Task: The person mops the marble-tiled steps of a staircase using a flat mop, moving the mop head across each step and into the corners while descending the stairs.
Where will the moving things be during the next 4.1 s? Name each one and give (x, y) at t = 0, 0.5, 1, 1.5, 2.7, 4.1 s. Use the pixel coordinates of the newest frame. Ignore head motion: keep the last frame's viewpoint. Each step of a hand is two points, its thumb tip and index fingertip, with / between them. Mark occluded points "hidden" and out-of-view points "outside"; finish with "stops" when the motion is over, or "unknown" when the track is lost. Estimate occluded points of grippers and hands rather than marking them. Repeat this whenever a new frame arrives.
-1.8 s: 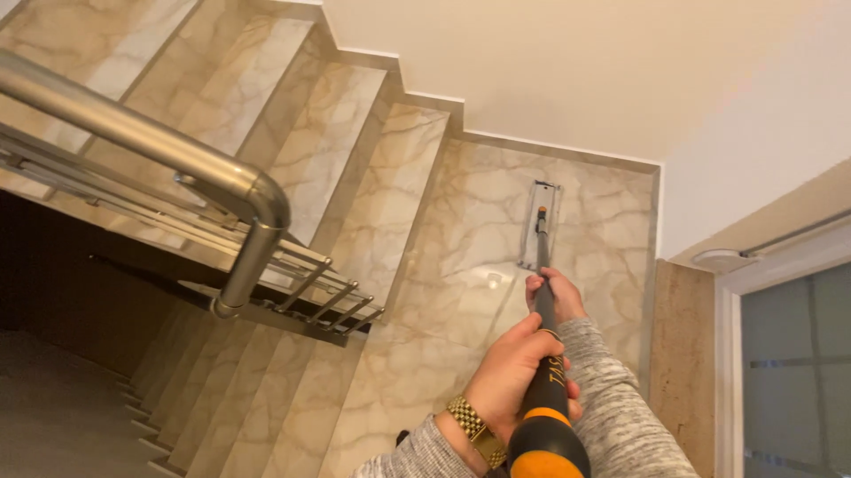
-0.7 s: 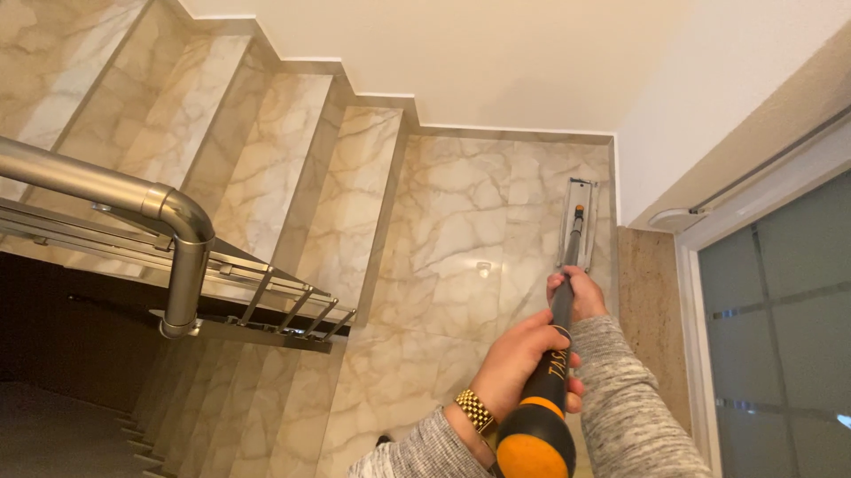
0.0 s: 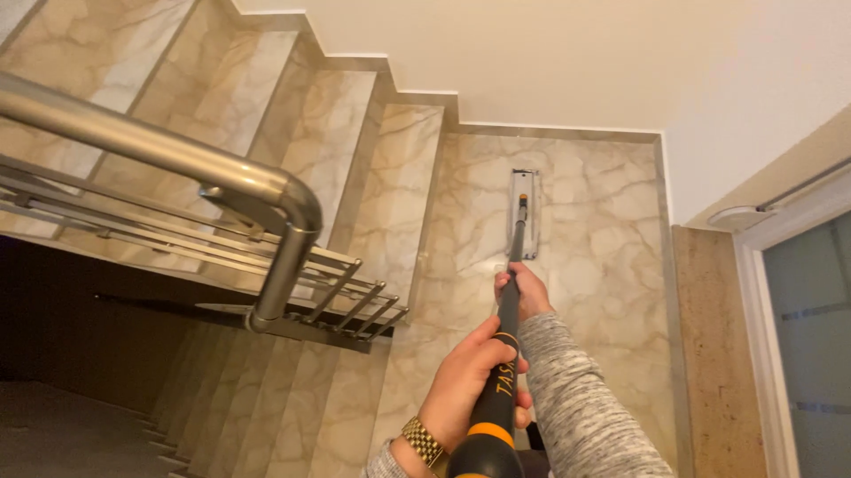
flat mop with black and orange handle: (511, 297) (430, 296) (475, 293) (606, 298) (622, 321) (398, 348)
left hand: (512, 354)/(508, 318) (409, 354)/(415, 312) (484, 354)/(485, 307) (668, 357)/(647, 314) (645, 367)/(645, 335) (311, 417)/(371, 454)
right hand: (506, 263)/(508, 270) (434, 262)/(437, 271) (472, 261)/(476, 269) (584, 265)/(585, 274) (612, 290)/(612, 292) (413, 317)/(408, 329)

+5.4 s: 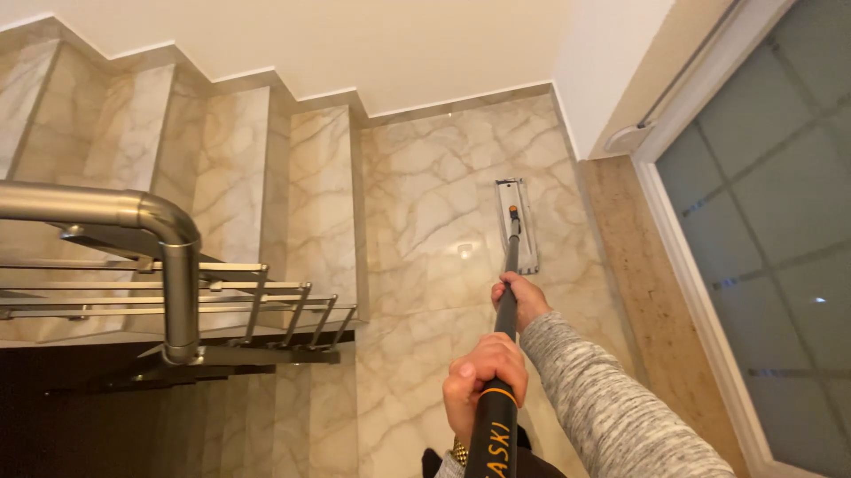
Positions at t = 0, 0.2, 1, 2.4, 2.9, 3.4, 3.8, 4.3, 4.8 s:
flat mop with black and orange handle: (507, 304) (546, 310) (539, 344) (306, 430) (401, 420) (525, 413) (583, 416) (611, 401) (602, 414)
left hand: (468, 366)/(513, 405) (519, 369)/(566, 410) (481, 409)/(537, 463) outside outside outside outside outside/(660, 443) outside
right hand: (500, 275)/(504, 280) (532, 280)/(538, 284) (534, 305)/(543, 310) (333, 364)/(343, 371) (409, 353)/(420, 357) (509, 346)/(518, 349) (561, 345)/(569, 353) (585, 342)/(589, 347) (575, 355)/(578, 363)

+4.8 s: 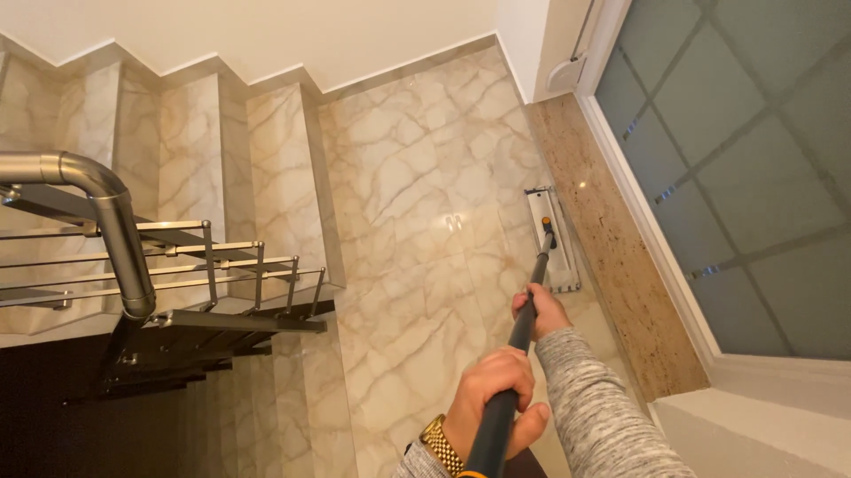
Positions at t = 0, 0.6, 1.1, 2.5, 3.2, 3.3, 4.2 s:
flat mop with black and orange handle: (525, 319) (435, 340) (326, 390) (428, 384) (496, 384) (492, 390) (282, 477)
left hand: (550, 402)/(521, 408) (387, 431)/(380, 438) outside outside outside outside outside
right hand: (524, 285)/(527, 292) (453, 302)/(464, 305) (367, 337)/(374, 341) (455, 335)/(467, 337) (510, 335)/(523, 340) (506, 340)/(520, 344) (346, 404)/(355, 403)

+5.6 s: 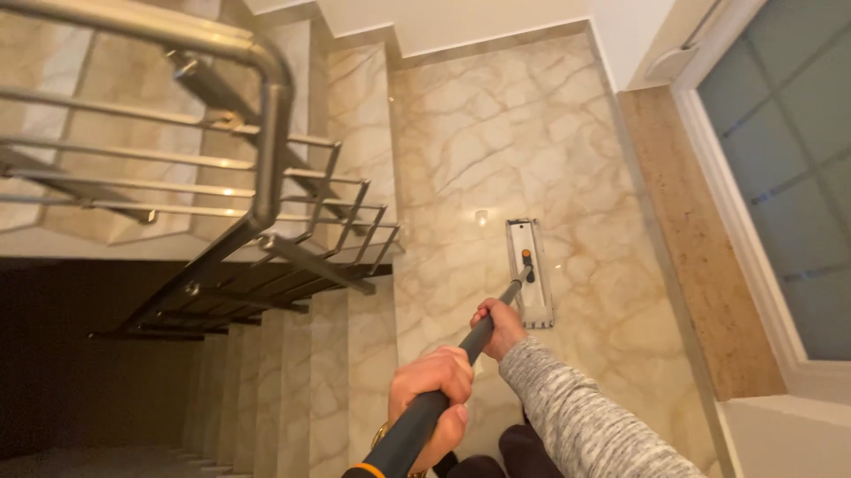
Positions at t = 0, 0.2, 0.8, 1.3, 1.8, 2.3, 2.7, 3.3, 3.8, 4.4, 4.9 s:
flat mop with black and orange handle: (480, 335) (535, 315) (595, 264) (598, 245) (603, 243) (600, 253) (568, 232) (493, 228) (397, 231) (374, 255) (487, 255)
left hand: (466, 403)/(458, 411) (561, 364)/(540, 373) (607, 301)/(616, 293) (681, 262)/(646, 267) (665, 324)/(649, 310) (657, 312)/(652, 301) (608, 259)/(598, 258) (498, 245)/(486, 256) (380, 246)/(378, 262) (346, 262)/(350, 281) (484, 262)/(483, 281)
right hand: (479, 307)/(490, 308) (523, 292)/(535, 294) (573, 253)/(584, 259) (578, 234)/(586, 241) (582, 228)/(558, 230) (567, 235)/(581, 245) (542, 221)/(554, 227) (491, 216)/(504, 216) (402, 221)/(417, 220) (382, 241)/(395, 237) (483, 240)/(493, 235)

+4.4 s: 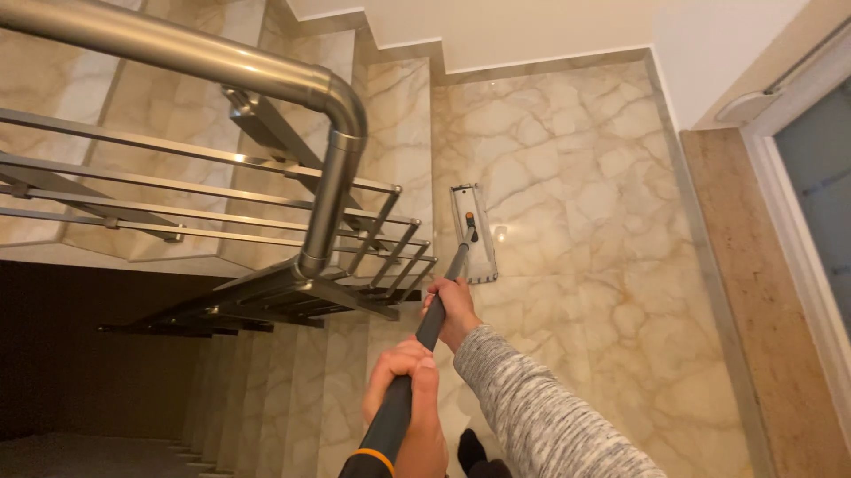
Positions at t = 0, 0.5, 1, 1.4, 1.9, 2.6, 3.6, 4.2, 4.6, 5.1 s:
flat mop with black and orange handle: (432, 320) (561, 330) (654, 333) (649, 352) (566, 382) (405, 407) (501, 371) (635, 365) (662, 361) (587, 394)
left hand: (423, 357)/(427, 382) (589, 372)/(588, 398) (704, 371)/(701, 397) (680, 380)/(677, 404) (565, 430)/(562, 453) outside (460, 439)/(455, 464) (638, 396)/(626, 408) (705, 400)/(695, 401) (590, 448)/(582, 452)
right hand: (430, 289)/(444, 285) (540, 295)/(551, 291) (623, 300)/(632, 298) (635, 317)/(647, 313) (567, 339)/(581, 336) (435, 341)/(446, 341) (512, 331)/(522, 323) (633, 333)/(645, 334) (655, 330)/(665, 336) (601, 352)/(606, 358)

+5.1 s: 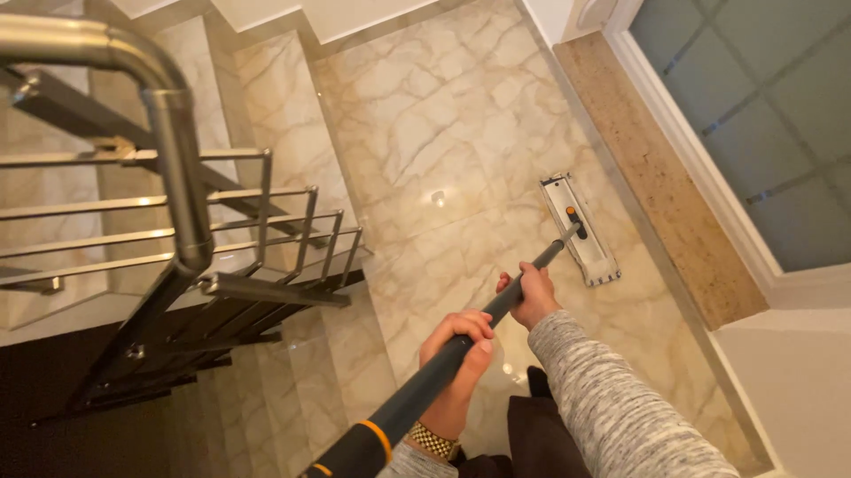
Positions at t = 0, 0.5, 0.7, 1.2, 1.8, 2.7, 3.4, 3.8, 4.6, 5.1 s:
flat mop with black and orange handle: (504, 301) (373, 370) (339, 387) (373, 329) (446, 234) (446, 262) (384, 299) (412, 302) (530, 283) (505, 324)
left hand: (486, 338)/(483, 346) (278, 451)/(296, 467) outside (268, 388)/(277, 397) (366, 229)/(374, 243) (363, 282)/(366, 289) (260, 346)/(271, 352) (280, 338)/(278, 346) (437, 316)/(420, 318) (415, 351)/(406, 361)
right hand: (521, 265)/(527, 269) (408, 315)/(420, 316) (375, 333)/(387, 331) (408, 297)/(438, 293) (476, 225)/(505, 232) (489, 275)/(502, 243) (422, 290)/(426, 276) (439, 299)/(443, 286) (535, 288)/(541, 275) (528, 319)/(528, 307)

